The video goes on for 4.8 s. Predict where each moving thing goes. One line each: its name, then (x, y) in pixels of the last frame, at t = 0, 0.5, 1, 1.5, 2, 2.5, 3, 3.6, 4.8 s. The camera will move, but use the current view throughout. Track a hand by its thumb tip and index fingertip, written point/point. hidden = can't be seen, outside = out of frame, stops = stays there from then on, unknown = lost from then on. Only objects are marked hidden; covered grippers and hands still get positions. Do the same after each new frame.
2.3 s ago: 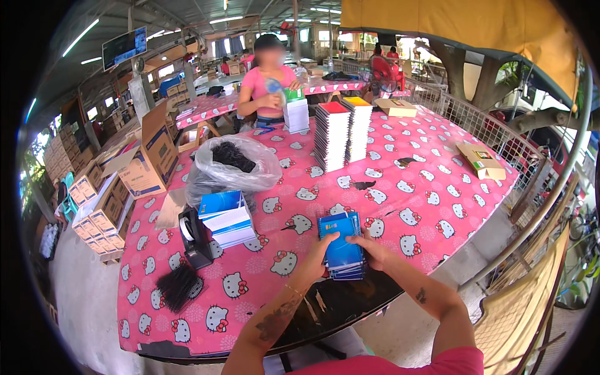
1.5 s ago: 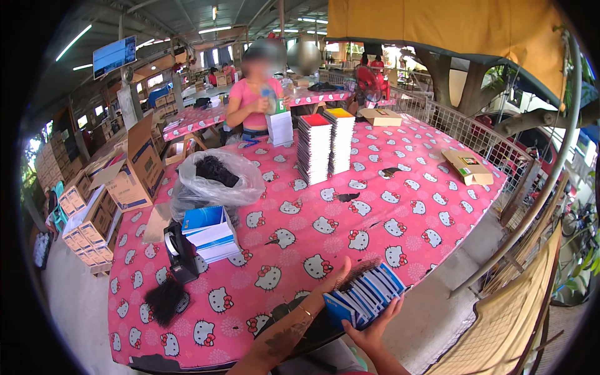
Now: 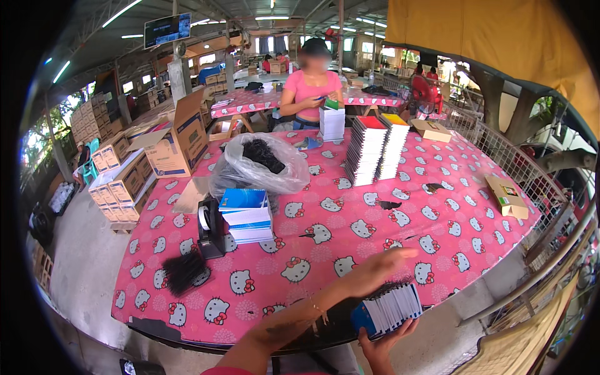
stack of blue spiral notebooks: (387, 311) (384, 301) (387, 308) (372, 261) (367, 253) stops
bundle of unbound blue notebooks: (244, 202) (244, 202) (244, 202) (244, 202) (244, 202) (244, 202) (258, 198) (230, 203) (239, 211)
left hand: (406, 273)/(417, 262) (408, 341)/(421, 308) (389, 259)/(405, 272) (357, 253)/(363, 254) (363, 247)/(360, 245) (341, 251)/(323, 236) (221, 197)/(218, 200) (220, 202)/(218, 203) (246, 256)/(254, 234)
right hand: (363, 331)/(413, 319) (355, 333)/(402, 315) (364, 331)/(413, 320) (383, 254)/(378, 245) (379, 233)/(370, 242) (402, 226)/(397, 227) (266, 221)/(276, 205) (248, 227)/(253, 209) (271, 254)/(269, 222)

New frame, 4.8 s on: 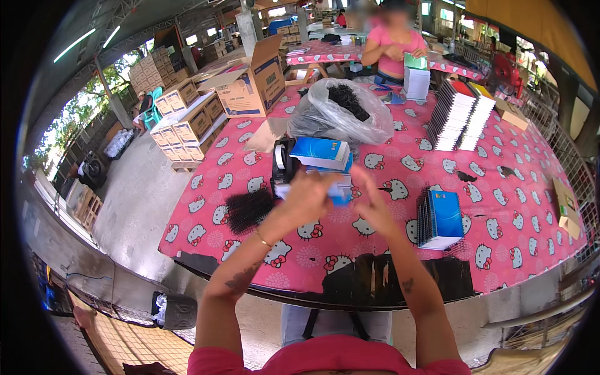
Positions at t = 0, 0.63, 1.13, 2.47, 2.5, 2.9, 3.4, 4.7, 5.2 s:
blue notebook: (319, 191) (340, 213) (337, 206) (346, 244) (347, 244) (346, 245) (353, 248) stops
black spiral coil: hidden hidden hidden hidden hidden hidden hidden (308, 238) (332, 239)
left hand: (325, 199)/(338, 177) (322, 211)/(312, 197) (328, 222)/(335, 214) (265, 220)/(267, 212) (266, 220)/(268, 212) (312, 248)/(312, 231) (308, 238)/(308, 225) (332, 245)/(329, 227) (347, 272)/(335, 239)
right hand: (350, 201)/(355, 167) (353, 215)/(354, 207) (370, 212)/(378, 198) (354, 251)/(351, 238) (354, 250)/(351, 237) (353, 250)/(350, 239) (358, 253)/(356, 243) stops

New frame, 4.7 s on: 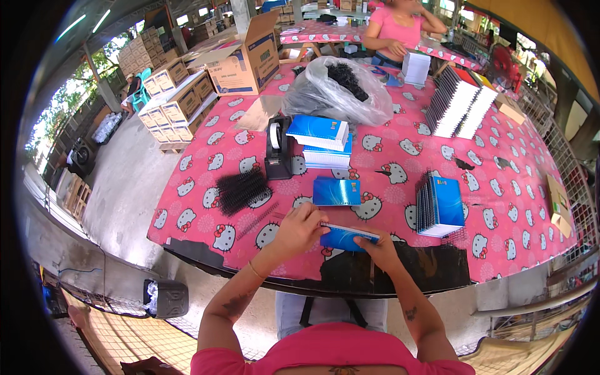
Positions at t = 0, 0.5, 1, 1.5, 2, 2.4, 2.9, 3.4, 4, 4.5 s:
blue notebook: (349, 238) (350, 236) (343, 234) (343, 242) (335, 236) (344, 237) (348, 243) (435, 183) (447, 201) (448, 201)
black spiral coil: (305, 222) (329, 224) (332, 225) (344, 238) (336, 227) (351, 236) (355, 235) (392, 219) (431, 199) (434, 200)
left hand: (329, 230)/(326, 211) (345, 258)/(332, 224) (347, 264)/(340, 228) (346, 241)/(342, 222) (361, 264)/(355, 231) (357, 239)/(357, 231) (353, 241)/(353, 231) (412, 185)/(418, 173) (428, 211)/(438, 209) (341, 208)/(344, 198)
right hand: (356, 239)/(352, 230) (355, 237)/(352, 228) (346, 239)/(340, 230) (346, 246)/(342, 237) (347, 245)/(342, 234) (359, 245)/(358, 230) (363, 237)/(367, 231) (448, 216)/(463, 193) (443, 230)/(461, 206) (457, 232)/(471, 213)

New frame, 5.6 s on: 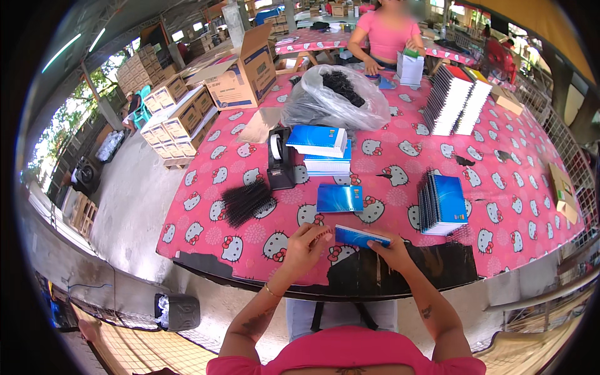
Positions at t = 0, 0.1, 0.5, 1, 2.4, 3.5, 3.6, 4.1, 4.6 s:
blue notebook: (362, 238) (361, 238) (363, 241) (362, 247) (371, 247) (357, 240) (349, 238) (353, 240) (354, 242)
black spiral coil: (314, 234) (314, 234) (326, 227) hidden (374, 237) (368, 236) stops
left hand: (325, 235)/(326, 227) (328, 234)/(329, 228) (335, 233)/(334, 221) (339, 235)/(339, 218) (368, 255)/(354, 215) (361, 252)/(360, 225) (365, 255)/(363, 229) (358, 239)/(360, 232) (359, 238)/(359, 233)
right hand: (369, 244)/(364, 231) (368, 244)/(364, 232) (370, 244)/(365, 234) (368, 245)/(365, 234) (369, 249)/(365, 236) (356, 246)/(353, 233) (355, 249)/(353, 236) (374, 242)/(371, 231) (371, 241)/(374, 236)

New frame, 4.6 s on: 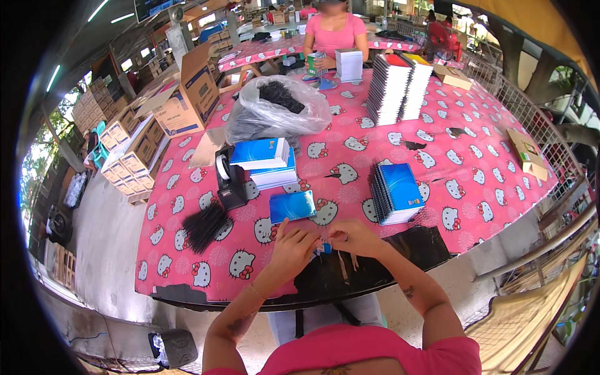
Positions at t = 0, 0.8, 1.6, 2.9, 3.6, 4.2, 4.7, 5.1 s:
blue notebook: (311, 247) (400, 179) stops
blue notebook: (292, 206) (292, 206) (292, 206) (330, 236) (326, 237) stops
black spiral coil: (321, 241) (417, 175) hidden hidden hidden hidden hidden hidden
black spiral coil: hidden hidden hidden hidden (219, 243) (278, 241) (282, 236) (305, 230)
left hand: (318, 242)/(317, 237) (390, 171)/(394, 153) (395, 182)/(384, 180) (225, 227)/(217, 218) (245, 237)/(245, 232) (287, 242)/(286, 233) (290, 235)/(287, 233) (309, 242)/(297, 218)
right hand: (330, 242)/(332, 237) (407, 179)/(407, 162) (412, 178)/(402, 181) (337, 236)/(341, 221) (331, 241)/(327, 230) stops

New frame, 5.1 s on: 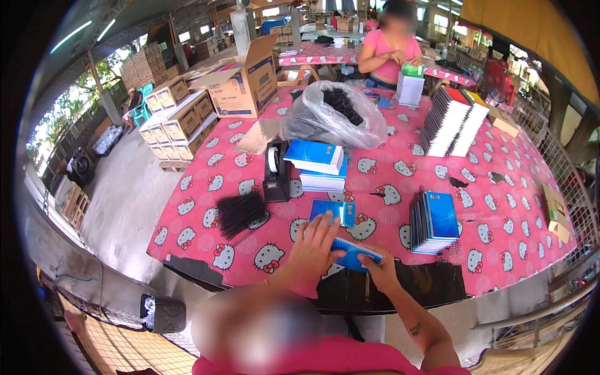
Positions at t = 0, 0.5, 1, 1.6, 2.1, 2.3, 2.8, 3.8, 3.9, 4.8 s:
blue notebook: (354, 255) (353, 259) (353, 261) (351, 257) (348, 255) (343, 255) (348, 255) (415, 202) (426, 195) (442, 214)
black spiral coil: (340, 240) (347, 246) (353, 251) (356, 254) (356, 253) (358, 253) (362, 254) hidden hidden hidden
left hand: (341, 253)/(335, 227) (349, 258)/(336, 223) (355, 261)/(340, 223) (350, 266)/(353, 244) (365, 270)/(358, 235) (368, 272)/(362, 238) (364, 260)/(367, 252) (399, 213)/(409, 206) (408, 212)/(419, 206) (333, 236)/(337, 211)
right hand: (361, 256)/(359, 247) (359, 256)/(356, 246) (352, 262)/(349, 251) (352, 261)/(348, 255) (351, 263)/(349, 251) (352, 267)/(349, 254) (362, 262)/(360, 249) (434, 234)/(460, 213) (436, 235)/(462, 212) (397, 258)/(408, 235)

